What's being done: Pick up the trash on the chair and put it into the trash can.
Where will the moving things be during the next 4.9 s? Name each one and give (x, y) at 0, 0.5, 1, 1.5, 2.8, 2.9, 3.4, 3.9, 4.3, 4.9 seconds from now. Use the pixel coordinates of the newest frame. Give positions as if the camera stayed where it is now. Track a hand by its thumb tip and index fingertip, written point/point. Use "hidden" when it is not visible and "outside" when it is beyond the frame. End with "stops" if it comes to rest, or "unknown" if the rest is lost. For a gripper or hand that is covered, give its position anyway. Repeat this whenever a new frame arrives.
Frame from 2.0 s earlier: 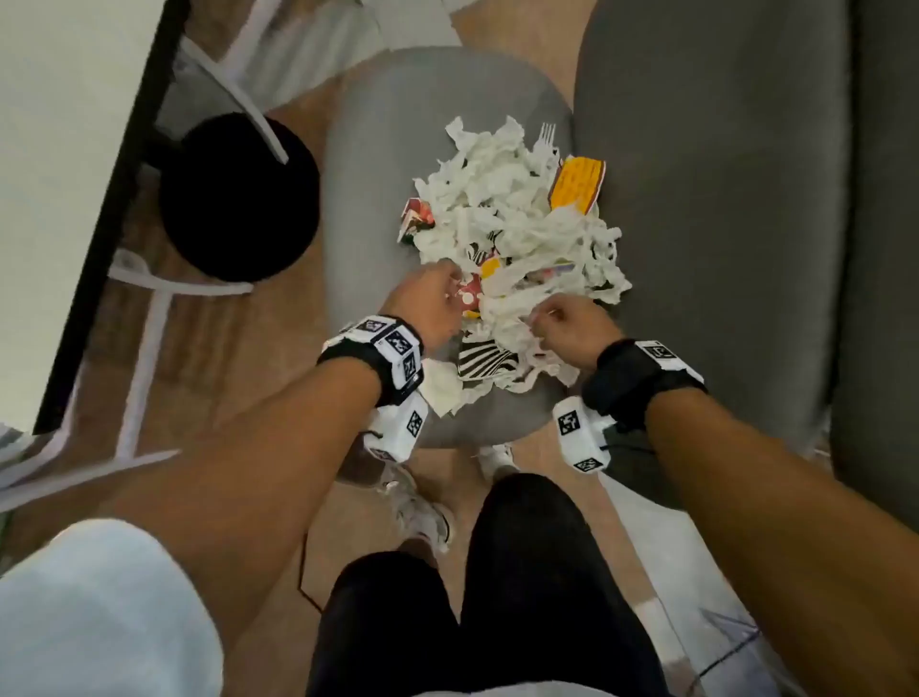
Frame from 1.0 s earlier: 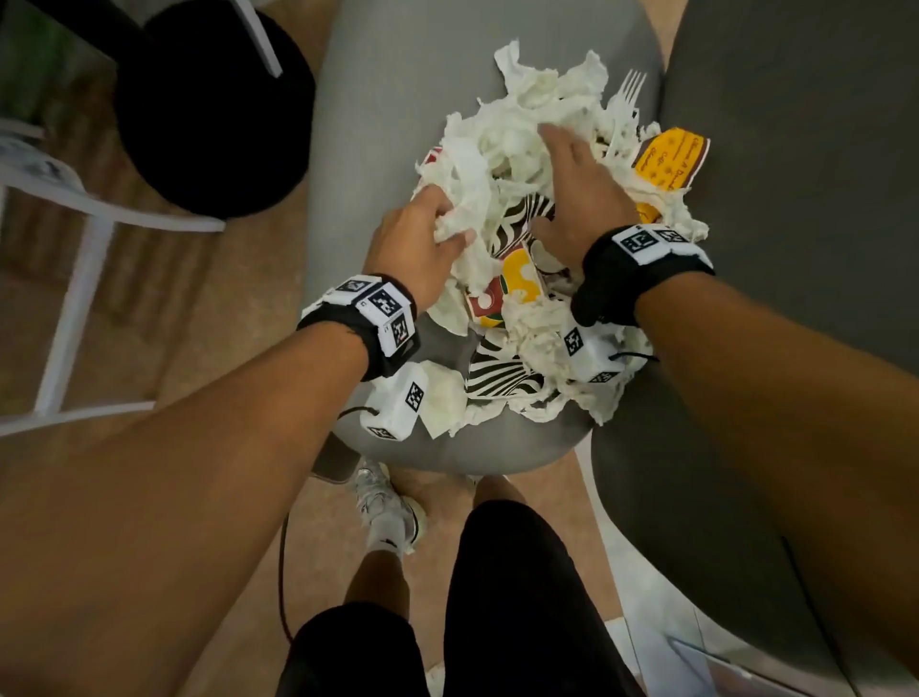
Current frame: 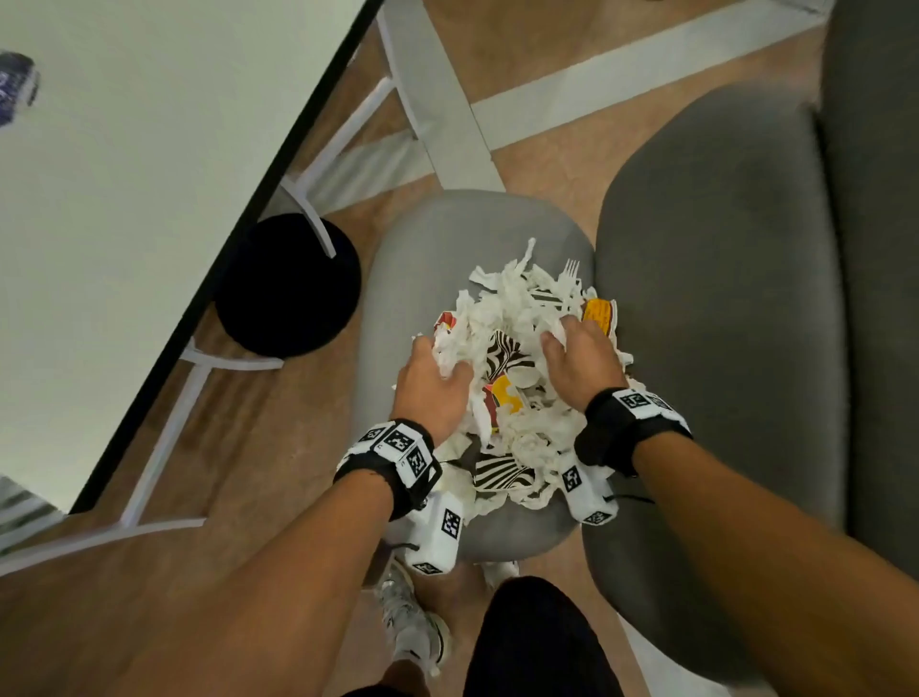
crumpled white tissue: (454, 349) (477, 368) (475, 401) (386, 418) hidden hidden hidden hidden hidden hidden
crumpled white tissue: (554, 328) (544, 349) (526, 374) (496, 388) (287, 575) (285, 575) hidden hidden hidden hidden
small white paper cup piece: hidden hidden hidden (442, 433) (442, 433) (442, 433) (442, 433) (447, 443) (389, 446) (259, 550)
folded white paper cup piece: (457, 486) (457, 486) (457, 486) (457, 486) (457, 486) (457, 486) (457, 486) (452, 497) (445, 487) (314, 529)
left hand: (467, 361)/(448, 351) (456, 392)/(466, 372) (455, 404)/(467, 401) (389, 424)/(397, 456) (265, 609)/(274, 595) (250, 601)/(259, 589) (343, 511)/(353, 498) (425, 465)/(438, 428) (390, 470)/(377, 449) (264, 570)/(250, 554)
right hand: (546, 338)/(558, 324) (531, 360)/(549, 340) (502, 367)/(515, 379) (477, 376)/(481, 403) (300, 580)/(327, 534) (305, 579)/(318, 554) (412, 487)/(420, 480) (454, 481)/(453, 467) (452, 498)/(444, 456) (310, 559)/(324, 498)

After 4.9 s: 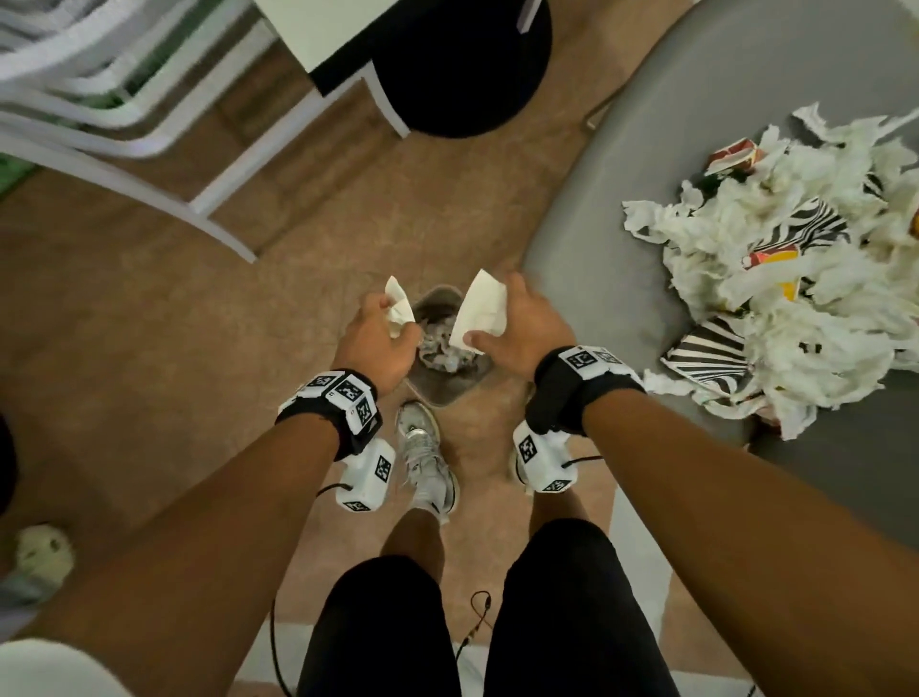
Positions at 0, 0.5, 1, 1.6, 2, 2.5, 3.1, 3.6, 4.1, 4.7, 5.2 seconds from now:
folded white paper cup piece: (480, 310) (439, 344) hidden hidden hidden hidden hidden hidden hidden hidden hidden
torn white tissue strip: hidden hidden hidden hidden hidden hidden (742, 261) (729, 258) (718, 250) (711, 255) (654, 295)
white tissue wad: hidden hidden hidden hidden hidden hidden hidden hidden (917, 230) (913, 222) (821, 211)
left hand: (408, 324)/(389, 301) (408, 343)/(405, 333) (594, 258)/(595, 253) (794, 324)/(827, 314) (748, 250)/(756, 248) (770, 285)/(754, 243) (725, 277)/(727, 261) (720, 273)/(721, 251) (707, 268)/(705, 253) (742, 269)/(703, 254) (630, 259)/(639, 251)
right hand: (471, 339)/(503, 283) (490, 327)/(486, 315) (797, 270)/(784, 259) (901, 321)/(895, 289) (862, 294)/(844, 274) (918, 291)/outside (889, 293)/(888, 287) (885, 249)/(880, 269) (886, 239)/(880, 219) (902, 215)/(879, 253) (807, 225)/(796, 202)

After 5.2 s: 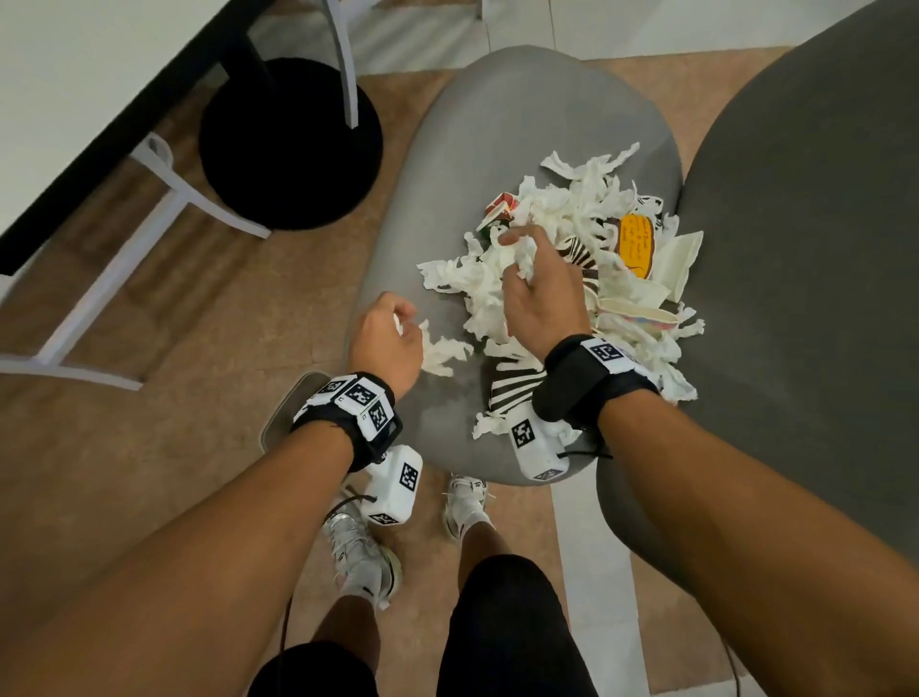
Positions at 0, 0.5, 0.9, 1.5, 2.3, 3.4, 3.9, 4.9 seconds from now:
torn white tissue strip: (439, 351) (353, 393) (290, 425) hidden hidden hidden hidden hidden
white tissue wad: (521, 256) (424, 306) (327, 378) (274, 435) hidden hidden hidden hidden
red and yellow paper cup piece: (540, 304) (540, 304) (540, 304) (540, 304) hidden (535, 317) (524, 293) (230, 429)
zebra-patterned paper cup piece: (579, 263) (579, 263) (579, 263) (579, 263) (579, 263) (575, 269) (577, 260) (292, 430)
left hand: (406, 325)/(414, 315) (367, 339)/(353, 396) (297, 420)/(297, 419) (241, 459)/(245, 442) (416, 329)/(430, 325) (523, 348)/(517, 299) (524, 324)/(497, 297) (241, 455)/(210, 449)
right hand: (514, 270)/(502, 253) (422, 297)/(434, 342) (314, 365)/(329, 383) (278, 453)/(287, 406) (503, 296)/(490, 288) (595, 305)/(579, 276) (597, 288)/(592, 269) (295, 444)/(310, 407)

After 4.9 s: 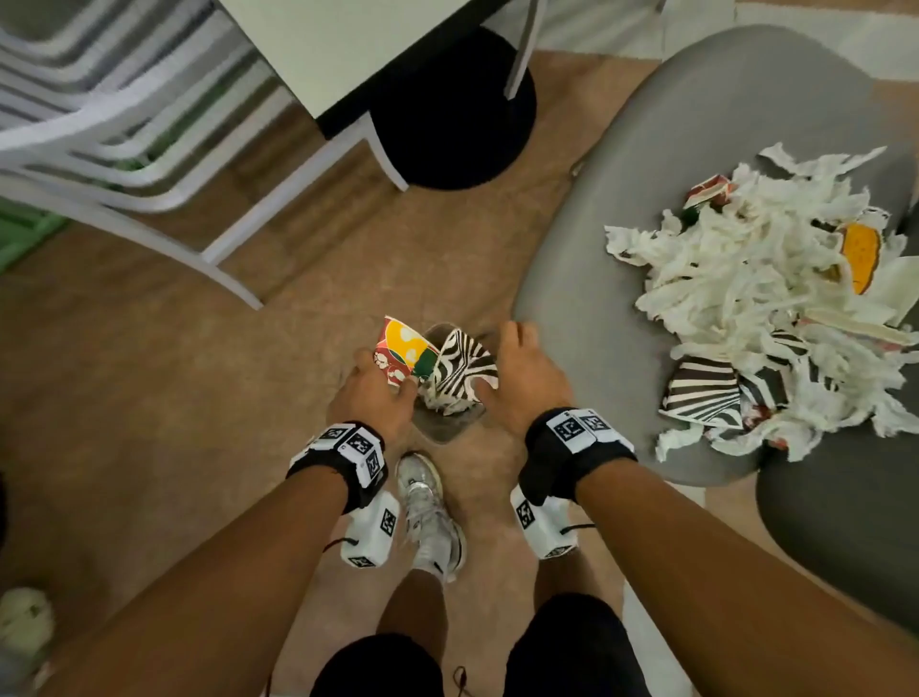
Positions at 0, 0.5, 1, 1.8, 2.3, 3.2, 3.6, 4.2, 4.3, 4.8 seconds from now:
red and yellow paper cup piece: (404, 352) (452, 365) hidden hidden hidden hidden hidden hidden hidden hidden
zebra-patterned paper cup piece: (462, 366) (456, 387) hidden hidden hidden hidden hidden hidden hidden hidden
orange paper cup piece with writing: (860, 256) (860, 256) (860, 256) (859, 242) (853, 231) (592, 273) (485, 312) (445, 364) (455, 354) hidden
torn white tissue scrap: (629, 244) (629, 244) (652, 250) (675, 265) (614, 275) (511, 325) (439, 344) (423, 369) (423, 369) hidden
left hand: (411, 379)/(380, 367) (420, 373)/(410, 375) (671, 261)/(663, 237) (683, 253)/(707, 261) (685, 326)/(674, 264) (504, 308)/(501, 334) (447, 349)/(445, 341) (389, 367)/(398, 367) (394, 357)/(402, 354) (643, 286)/(653, 291)
right hand: (475, 379)/(495, 347) (519, 324)/(519, 311) (806, 262)/(800, 249) (836, 264)/(869, 261) (873, 253)/outside (615, 286)/(617, 271) (504, 325)/(507, 312) (451, 390)/(455, 375) (462, 373)/(456, 364) (757, 286)/(743, 279)

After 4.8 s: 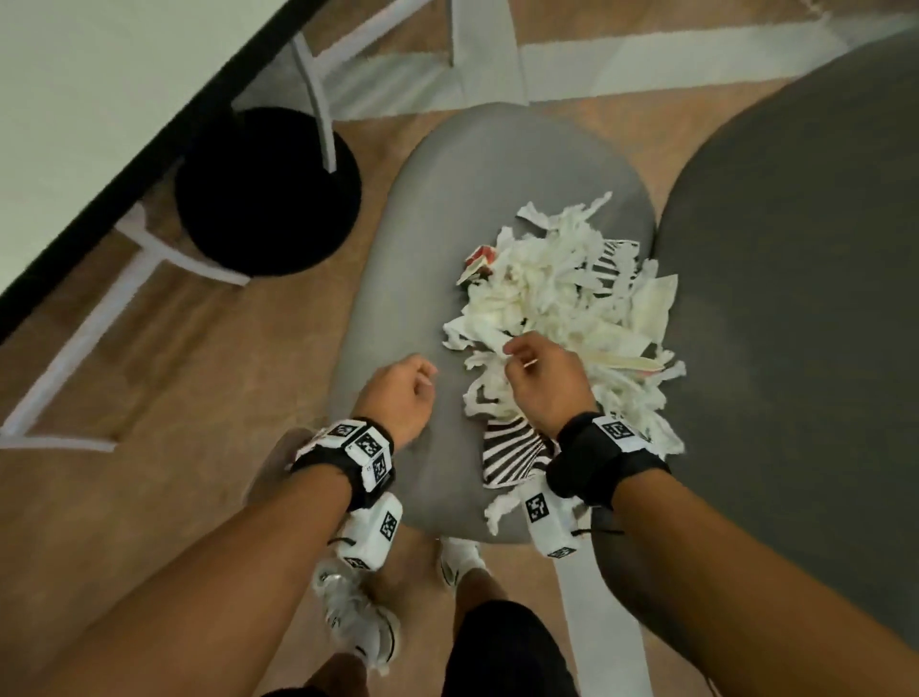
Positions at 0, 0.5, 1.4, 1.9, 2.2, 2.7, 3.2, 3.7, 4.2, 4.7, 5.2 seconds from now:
pastel-dotted paper cup piece with tissue: (625, 364) (621, 351) (581, 321) (424, 391) (261, 475) (178, 561) (262, 504) hidden hidden hidden hidden
plain white paper cup piece: (653, 306) (653, 302) (633, 268) (481, 298) (302, 410) (238, 521) hidden hidden hidden hidden hidden
left hand: (421, 381)/(435, 379) (580, 364)/(601, 314) (544, 338)/(557, 312) (384, 369)/(393, 379) (222, 473)/(226, 467) (144, 571)/(137, 548) (247, 530)/(244, 505) (381, 403)/(391, 393) (514, 347)/(555, 283) (492, 329)/(487, 313) (496, 328)/(488, 327)
right hand: (512, 361)/(502, 354) (654, 320)/(658, 288) (647, 279)/(648, 263) (492, 305)/(491, 293) (305, 420)/(319, 405) (265, 519)/(279, 475) (284, 477)/(280, 453) (488, 383)/(479, 374) (577, 342)/(574, 320) (556, 295)/(548, 233) (527, 316)/(544, 292)

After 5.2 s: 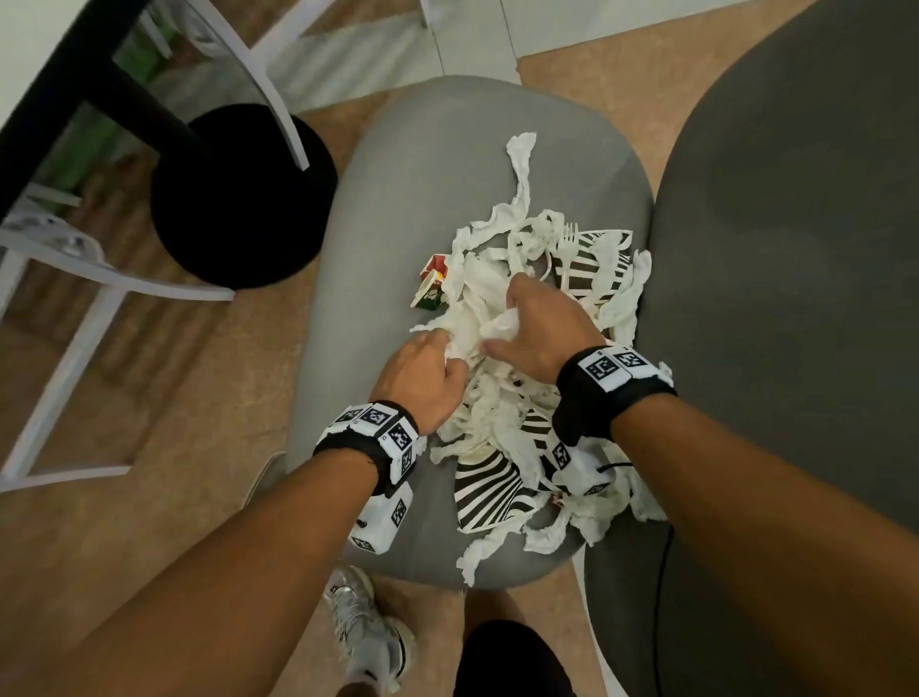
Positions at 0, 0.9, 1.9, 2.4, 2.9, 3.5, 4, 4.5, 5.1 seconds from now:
crumpled white tissue: (458, 333) (428, 342) (300, 497) (302, 499) (302, 499) hidden hidden hidden hidden
small white tissue scrap: (501, 325) (527, 324) (308, 512) (305, 491) (305, 491) hidden hidden hidden hidden
flat white paper cup piece: hidden hidden (417, 353) (417, 353) (417, 353) (417, 353) (437, 346) (431, 359) (259, 467)
black-and-white striped paper cup piece: (595, 262) (595, 262) (595, 262) (595, 262) (595, 262) (595, 262) (576, 261) (574, 267) (282, 417)
left hand: (453, 356)/(449, 352) (410, 375)/(406, 355) (234, 567)/(232, 537) (176, 586)/(179, 556) (183, 518)/(195, 498) (380, 376)/(379, 339) (417, 381)/(417, 363) (408, 382)/(415, 377) (241, 499)/(243, 492)
right hand: (489, 338)/(510, 306) (525, 359)/(508, 319) (241, 564)/(245, 547) (253, 557)/(271, 523) (263, 545)/(258, 512) (446, 354)/(431, 350) (598, 264)/(588, 219) (590, 255)/(595, 253) (282, 415)/(286, 412)

